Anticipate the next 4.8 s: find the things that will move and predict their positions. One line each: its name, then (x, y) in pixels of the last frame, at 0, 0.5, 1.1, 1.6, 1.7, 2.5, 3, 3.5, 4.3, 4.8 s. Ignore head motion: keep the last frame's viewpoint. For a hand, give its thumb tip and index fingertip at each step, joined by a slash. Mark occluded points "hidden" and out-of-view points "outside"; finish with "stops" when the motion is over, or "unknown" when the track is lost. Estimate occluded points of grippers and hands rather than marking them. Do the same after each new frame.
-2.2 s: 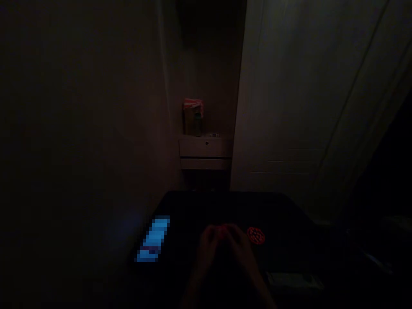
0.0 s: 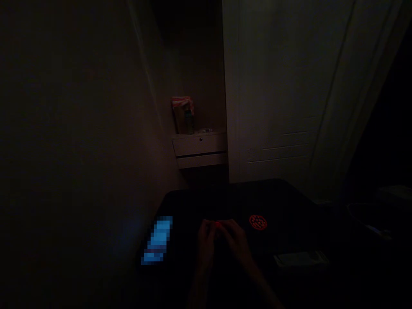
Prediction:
right hand: (220, 225)/(216, 224) (220, 225)/(216, 223) (221, 225)/(216, 226) (221, 225)/(217, 219) (221, 225)/(217, 220) (223, 225)/(217, 221) (220, 225)/(217, 225) (224, 223)/(222, 225) (224, 223)/(224, 219) (226, 224)/(221, 218)

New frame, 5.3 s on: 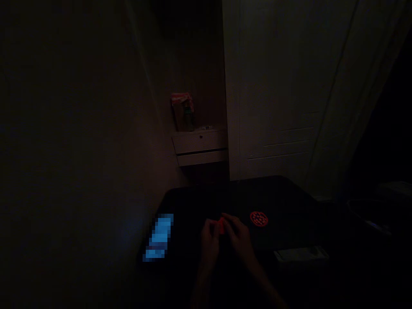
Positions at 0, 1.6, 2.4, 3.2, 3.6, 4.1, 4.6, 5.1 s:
left hand: (220, 221)/(220, 228) (219, 220)/(223, 225) (219, 218)/(218, 220) (219, 220)/(220, 227) (221, 219)/(222, 228) (220, 220)/(222, 235) (221, 221)/(222, 234) (224, 223)/(228, 235)
right hand: (225, 221)/(221, 215) (222, 223)/(217, 219) (226, 219)/(220, 221) (223, 221)/(220, 219) (226, 220)/(221, 216) (229, 217)/(228, 210) (229, 216)/(227, 212) (229, 215)/(225, 213)

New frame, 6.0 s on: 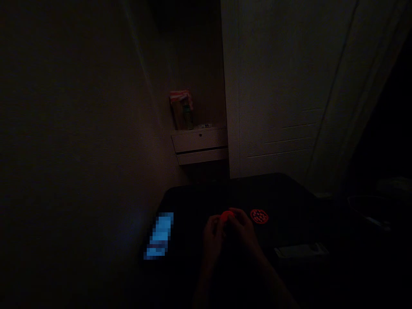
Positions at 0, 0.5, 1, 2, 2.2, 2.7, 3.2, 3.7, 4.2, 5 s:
left hand: (224, 218)/(223, 219) (224, 218)/(225, 224) (219, 217)/(223, 230) (221, 218)/(224, 227) (215, 217)/(221, 230) (221, 217)/(223, 221) (222, 218)/(223, 223) (220, 217)/(218, 216) (220, 216)/(219, 221) (212, 215)/(217, 224)

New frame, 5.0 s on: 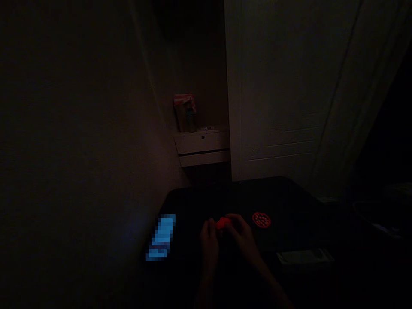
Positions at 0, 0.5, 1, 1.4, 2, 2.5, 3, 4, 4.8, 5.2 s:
left hand: (214, 218)/(219, 227) (220, 220)/(220, 226) (217, 220)/(220, 228) (218, 219)/(223, 230) (221, 220)/(221, 220) (224, 221)/(223, 215) (224, 222)/(221, 220) (222, 222)/(221, 220) (226, 226)/(226, 223) (224, 223)/(223, 223)

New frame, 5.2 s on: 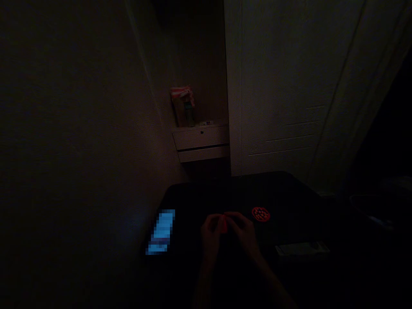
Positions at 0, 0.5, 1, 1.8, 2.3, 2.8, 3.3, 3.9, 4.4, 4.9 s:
left hand: (223, 217)/(222, 218) (221, 217)/(222, 221) (221, 216)/(223, 222) (225, 217)/(228, 218) (222, 218)/(226, 220) (216, 214)/(225, 218) (224, 217)/(226, 215) stops

